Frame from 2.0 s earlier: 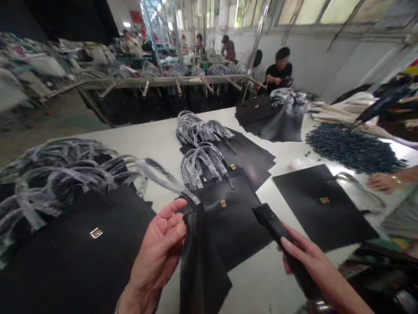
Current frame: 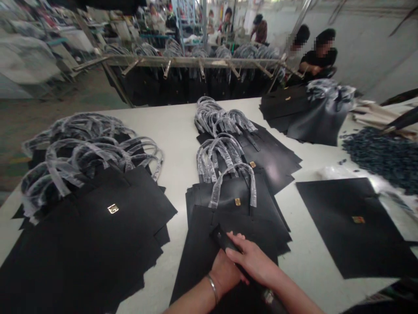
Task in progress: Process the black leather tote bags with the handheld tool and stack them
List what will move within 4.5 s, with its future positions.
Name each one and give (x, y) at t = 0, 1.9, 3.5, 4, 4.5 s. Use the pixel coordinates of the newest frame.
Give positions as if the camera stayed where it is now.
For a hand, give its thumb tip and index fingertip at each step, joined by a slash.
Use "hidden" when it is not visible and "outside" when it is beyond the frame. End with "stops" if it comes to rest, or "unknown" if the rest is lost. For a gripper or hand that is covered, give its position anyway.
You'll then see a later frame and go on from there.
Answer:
black handheld nozzle tool with hose: (236, 258) (226, 227) (331, 310) (318, 291) (333, 286)
black leather tote panel with handle: (219, 269) (220, 252) (119, 229) stops
black leather tote panel with handle: (240, 206) (240, 206) (240, 206) (240, 206) (247, 227)
left hand: (249, 266)/(251, 246) (233, 242)/(235, 225) (210, 230)/(209, 219) (257, 258)/(262, 243) (255, 263)/(260, 253)
right hand: (229, 250)/(225, 234) (220, 226)/(224, 211) (332, 300)/(319, 283) (316, 269)/(306, 261) (330, 264)/(320, 251)

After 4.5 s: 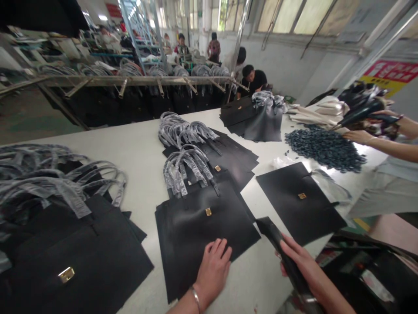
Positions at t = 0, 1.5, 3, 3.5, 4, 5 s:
black handheld nozzle tool with hose: (285, 256) (276, 251) (204, 255) (194, 254) (190, 248) (300, 276)
black leather tote panel with handle: (210, 229) (214, 268) hidden hidden (211, 264) (208, 287)
left hand: (228, 261)/(232, 250) (225, 271)/(231, 256) unknown
right hand: (278, 239)/(275, 231) (266, 230)/(262, 227) (194, 248)/(195, 238) (182, 245)/(185, 236) (180, 240)/(184, 231) (294, 264)/(293, 249)

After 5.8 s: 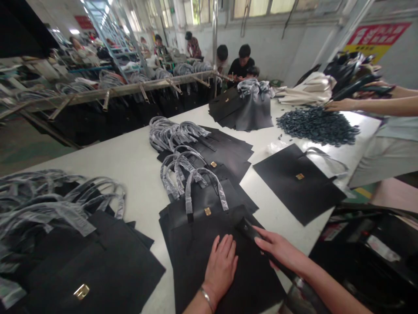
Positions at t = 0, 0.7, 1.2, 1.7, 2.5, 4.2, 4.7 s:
black handheld nozzle tool with hose: (266, 249) (242, 229) (211, 255) (209, 258) (266, 240) (288, 242) (270, 219)
black leather tote panel with handle: (222, 266) (217, 264) (219, 265) (219, 265) (224, 264) (106, 279) (106, 279)
left hand: (236, 255)/(238, 241) (238, 256)/(237, 241) (237, 258)/(238, 240) (237, 259)/(237, 240) (194, 230)/(194, 224) unknown
right hand: (254, 237)/(250, 226) (235, 221)/(234, 210) (197, 249)/(198, 237) (197, 251)/(194, 236) (261, 235)/(262, 224) (280, 229)/(277, 221) (265, 205)/(262, 201)

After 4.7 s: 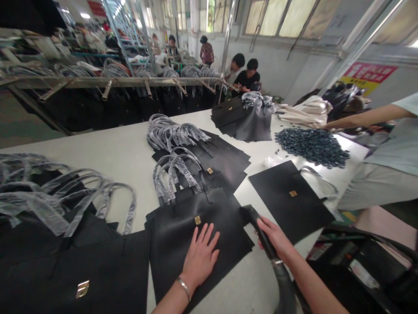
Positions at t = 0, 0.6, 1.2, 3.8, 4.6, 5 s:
black handheld nozzle tool with hose: (262, 235) (257, 238) (236, 230) (233, 197) (237, 195) (231, 213)
black leather tote panel with handle: (199, 237) (200, 239) (208, 262) hidden (209, 255) (208, 258)
left hand: (214, 249)/(220, 233) (220, 253)/(223, 235) (236, 290)/(233, 260) unknown
right hand: (259, 220)/(256, 216) (249, 223)/(246, 216) (226, 215)/(224, 212) (220, 188)/(219, 186) (227, 186)/(226, 183) (221, 202)/(220, 197)

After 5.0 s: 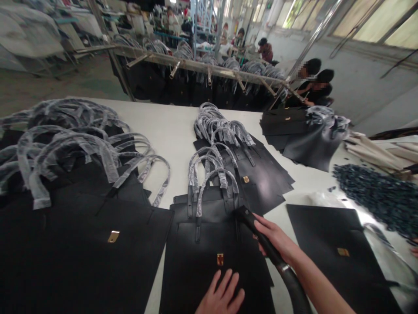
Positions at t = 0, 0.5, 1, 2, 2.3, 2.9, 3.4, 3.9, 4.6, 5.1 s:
black handheld nozzle tool with hose: (263, 239) (246, 221) (249, 222) (227, 260) (227, 268) (203, 265) (205, 267) (206, 265) (209, 279) (212, 277)
black leather tote panel with handle: (220, 270) (221, 267) (225, 266) (222, 284) (224, 286) (230, 277) (234, 270) (237, 266) stops
left hand: (240, 306)/(245, 290) (241, 299)/(243, 288) (242, 297)/(246, 288) (217, 294)/(218, 270) (218, 291)/(220, 271) unknown
right hand: (256, 222)/(253, 214) (237, 205)/(235, 201) (237, 208)/(236, 201) (213, 246)/(212, 235) (213, 254)/(211, 242) (189, 251)/(190, 239) (193, 256)/(195, 239) (192, 253)/(196, 236) (204, 272)/(204, 254) (208, 269)/(206, 252)

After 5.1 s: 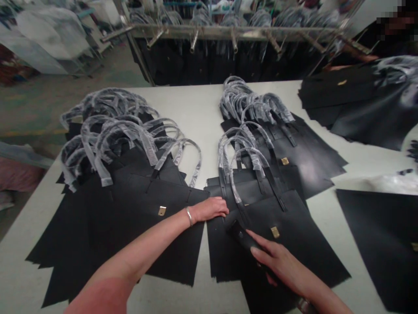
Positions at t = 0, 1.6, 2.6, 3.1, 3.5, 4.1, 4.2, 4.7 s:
black handheld nozzle tool with hose: (257, 254) (249, 248) (259, 246) (260, 255) (259, 255) (262, 252) (270, 253) (293, 260)
black leather tote panel with handle: (282, 244) (281, 247) (281, 248) (285, 249) (286, 251) (288, 252) (289, 251) (281, 266)
left hand: (227, 215)/(226, 217) (235, 269)/(246, 260) (232, 251)/(238, 241) (226, 222)/(225, 220) (230, 226)/(224, 219) (234, 229)/(226, 221) (233, 228)/(226, 221) (237, 234)/(228, 220)
right hand: (253, 246)/(246, 231) (240, 232)/(236, 220) (248, 229)/(246, 215) (256, 249)/(252, 230) (254, 249)/(250, 229) (258, 241)/(253, 222) (263, 243)/(256, 224) (291, 244)/(280, 222)

